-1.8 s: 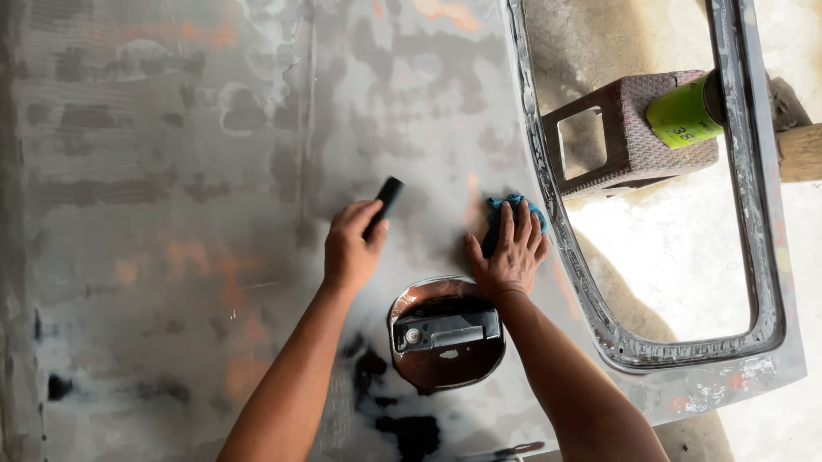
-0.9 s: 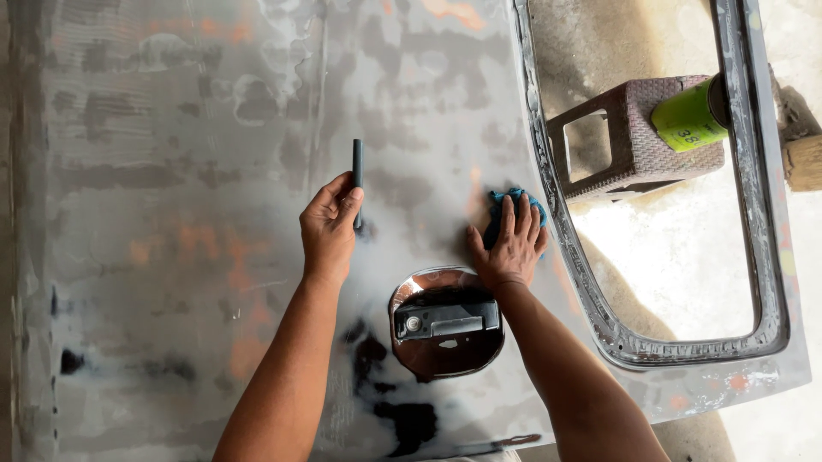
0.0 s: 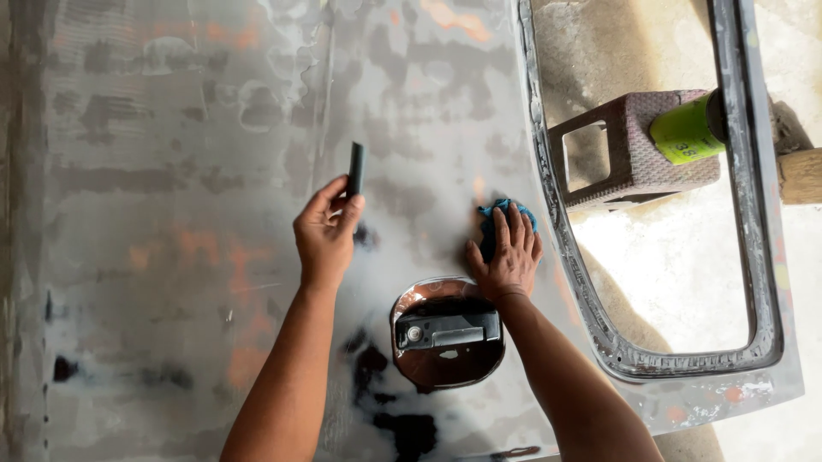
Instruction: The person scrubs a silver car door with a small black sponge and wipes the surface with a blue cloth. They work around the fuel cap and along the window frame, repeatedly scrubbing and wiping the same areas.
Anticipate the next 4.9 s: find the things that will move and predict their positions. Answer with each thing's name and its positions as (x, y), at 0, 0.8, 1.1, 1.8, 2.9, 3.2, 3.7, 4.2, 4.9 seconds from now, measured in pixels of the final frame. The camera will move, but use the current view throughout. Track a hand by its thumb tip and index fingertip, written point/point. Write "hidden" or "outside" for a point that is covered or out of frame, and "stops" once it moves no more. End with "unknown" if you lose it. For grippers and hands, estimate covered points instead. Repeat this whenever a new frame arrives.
small black sanding sponge: (355, 180) (429, 241) (429, 229) (366, 163) (441, 201) (456, 204) (473, 211) (437, 204) (405, 188)
left hand: (355, 198)/(347, 175) (414, 257)/(422, 244) (415, 248)/(422, 231) (373, 185)/(365, 167) (427, 225)/(436, 201) (444, 230)/(449, 207) (456, 232)/(464, 211) (422, 226)/(429, 209) (399, 216)/(400, 196)

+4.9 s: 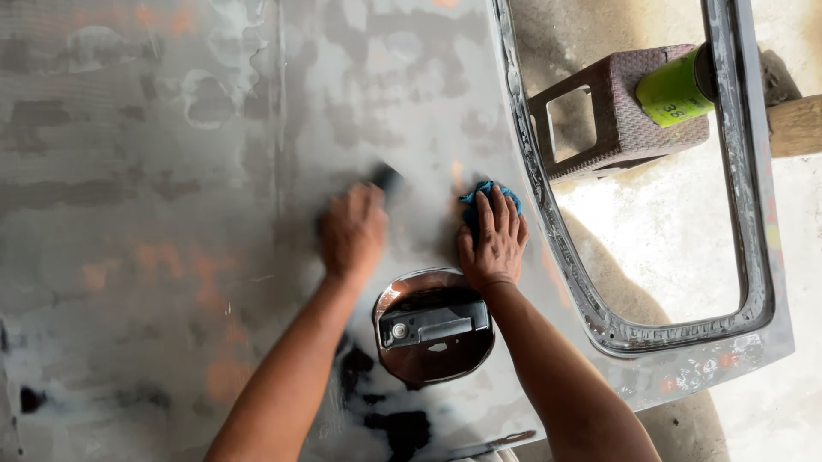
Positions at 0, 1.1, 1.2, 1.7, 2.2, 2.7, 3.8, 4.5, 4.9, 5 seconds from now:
small black sanding sponge: (381, 182) (362, 217) (303, 208) (381, 305) (346, 389) (347, 369) (327, 365) (406, 405) (388, 398) (357, 355)
blue cloth: (488, 205) (491, 208) (490, 206) (499, 201) (341, 324) (509, 335) (508, 358) (507, 343) (492, 332) (494, 337)
left hand: (377, 212)/(377, 191) (355, 242)/(355, 221) (326, 236)/(316, 216) (367, 331)/(367, 310) (337, 415)/(332, 387) (341, 395)/(341, 374) (340, 386)/(325, 373) (390, 428)/(398, 403) (359, 403)/(369, 383) (345, 384)/(350, 365)
right hand: (465, 230)/(480, 193) (468, 231)/(483, 195) (468, 230)/(483, 193) (475, 221)/(496, 186) (346, 353)/(324, 326) (491, 360)/(500, 325) (496, 392)/(499, 347) (490, 372)/(500, 334) (467, 350)/(497, 318) (465, 355)/(494, 322)

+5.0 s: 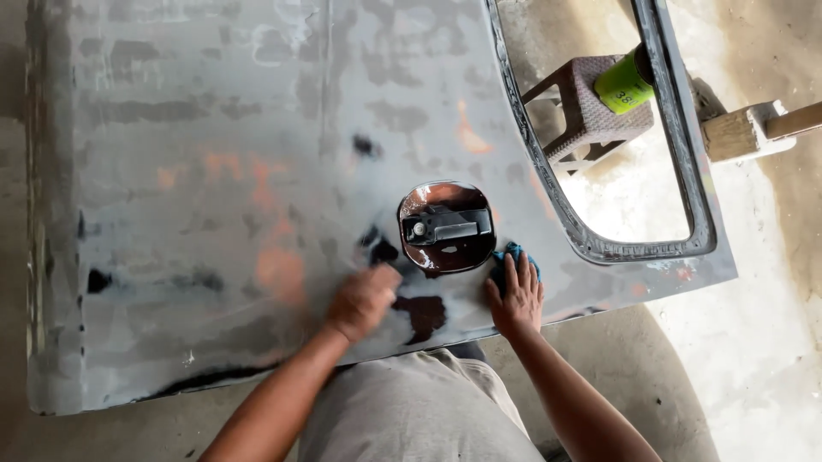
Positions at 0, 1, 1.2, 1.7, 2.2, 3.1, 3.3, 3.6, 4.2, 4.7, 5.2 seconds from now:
small black sanding sponge: (399, 271) (370, 247) (431, 286) (442, 295) (446, 296) (422, 231) (341, 185) (434, 195) (371, 132) (373, 121) (374, 111)
blue cloth: (511, 264) (512, 262) (511, 260) (512, 261) (513, 259) (518, 243) (521, 204) (518, 191) stops
left hand: (389, 297)/(394, 280) (387, 273)/(379, 255) (427, 314)/(428, 299) (431, 319)/(433, 299) (429, 317)/(436, 296) (405, 245)/(401, 225) (356, 203)/(343, 188) (416, 210)/(420, 189) (382, 156)/(375, 140) (391, 143)/(385, 127) (383, 133)/(373, 117)
right hand: (488, 282)/(510, 254) (499, 288)/(502, 254) (499, 287)/(503, 253) (500, 287)/(504, 252) (501, 286)/(505, 251) (504, 270)/(511, 237) (505, 226)/(518, 195) (499, 214)/(513, 182) stops

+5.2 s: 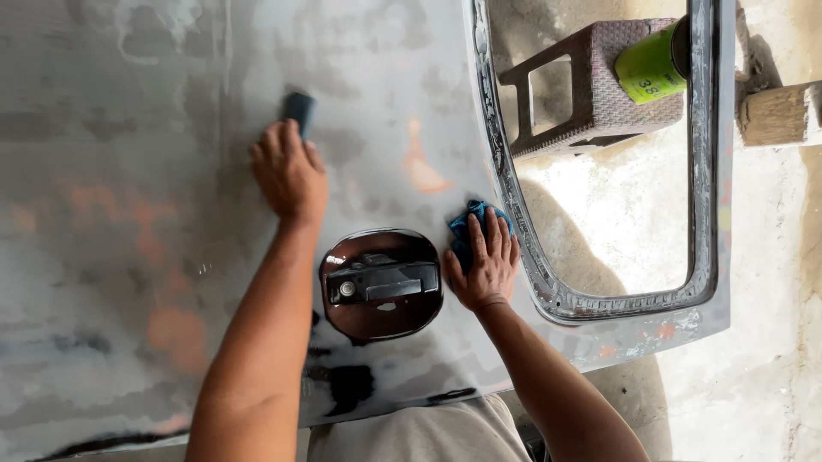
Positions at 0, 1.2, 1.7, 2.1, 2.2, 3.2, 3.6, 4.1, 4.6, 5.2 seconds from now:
small black sanding sponge: (295, 115) (437, 216) (419, 196) (435, 212) (395, 167) (407, 98) (477, 163) (464, 136) (461, 158) (447, 211)
blue cloth: (478, 227) (478, 228) (476, 229) (478, 227) (477, 227) (479, 232) (490, 290) (494, 290) (499, 304) (520, 332)
left hand: (308, 144)/(293, 124) (407, 227)/(420, 207) (394, 217)/(410, 205) (398, 217)/(409, 200) (379, 195)/(385, 179) (404, 129)/(403, 110) (453, 174)/(461, 164) (449, 158)/(453, 139) (452, 184)/(453, 169) (453, 241)/(450, 223)
right hand: (449, 254)/(473, 213) (449, 255)/(473, 215) (448, 254)/(472, 215) (448, 255)/(473, 215) (448, 255)/(472, 215) (458, 259)/(477, 219) (478, 323)/(480, 285) (481, 325)/(483, 286) (489, 339)/(488, 302) (510, 366)/(509, 329)

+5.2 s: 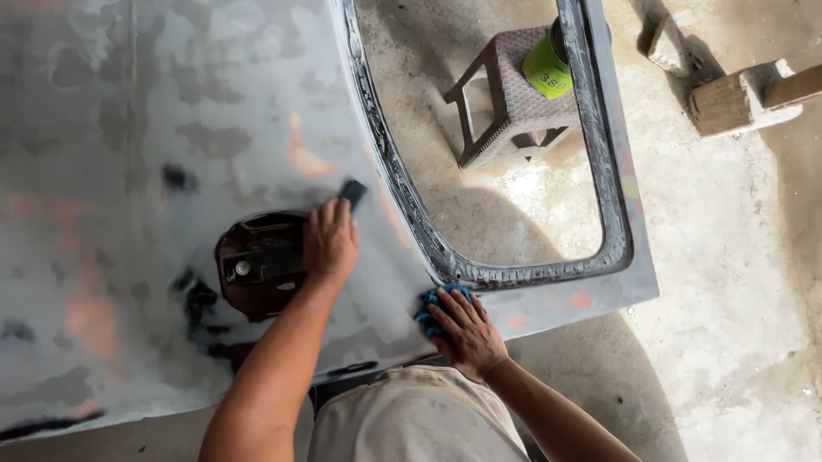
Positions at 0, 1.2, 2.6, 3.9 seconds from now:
small black sanding sponge: (348, 198) (354, 282) (361, 251) (342, 266)
blue cloth: (441, 308) (448, 313) (487, 307) (496, 310)
left hand: (358, 225)/(354, 208) (355, 317)/(359, 303) (374, 277)/(364, 260) (363, 297)/(356, 277)
right hand: (434, 343)/(430, 307) (435, 341)/(439, 310) (479, 334)/(479, 302) (487, 333)/(488, 300)

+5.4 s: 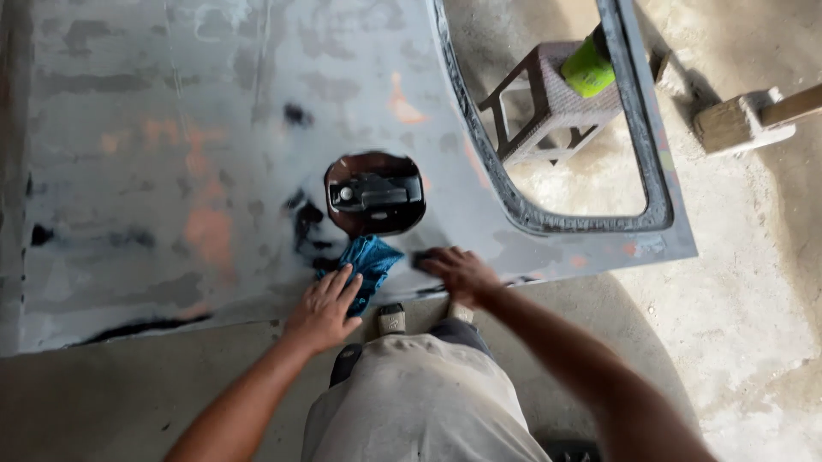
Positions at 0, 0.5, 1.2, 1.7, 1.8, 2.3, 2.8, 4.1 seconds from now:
small black sanding sponge: (425, 262) (453, 255) (593, 230) (577, 232) (630, 221) (616, 219) (601, 223) (629, 230)
blue cloth: (365, 267) (358, 268) (440, 241) (474, 226) (473, 228) (495, 228) (511, 228) (502, 232)
left hand: (358, 319)/(358, 275) (359, 307)/(349, 275) (440, 275)/(435, 245) (485, 263)/(476, 233) (484, 264)/(474, 235) (509, 265)/(499, 235) (516, 247)/(504, 234) (510, 258)/(499, 223)
right hand: (445, 268)/(427, 246) (464, 276)/(458, 253) (592, 239)/(595, 229) (582, 245)/(579, 231) (627, 230)/(633, 221) (619, 230)/(614, 222) (601, 236)/(597, 222) (624, 241)/(631, 233)

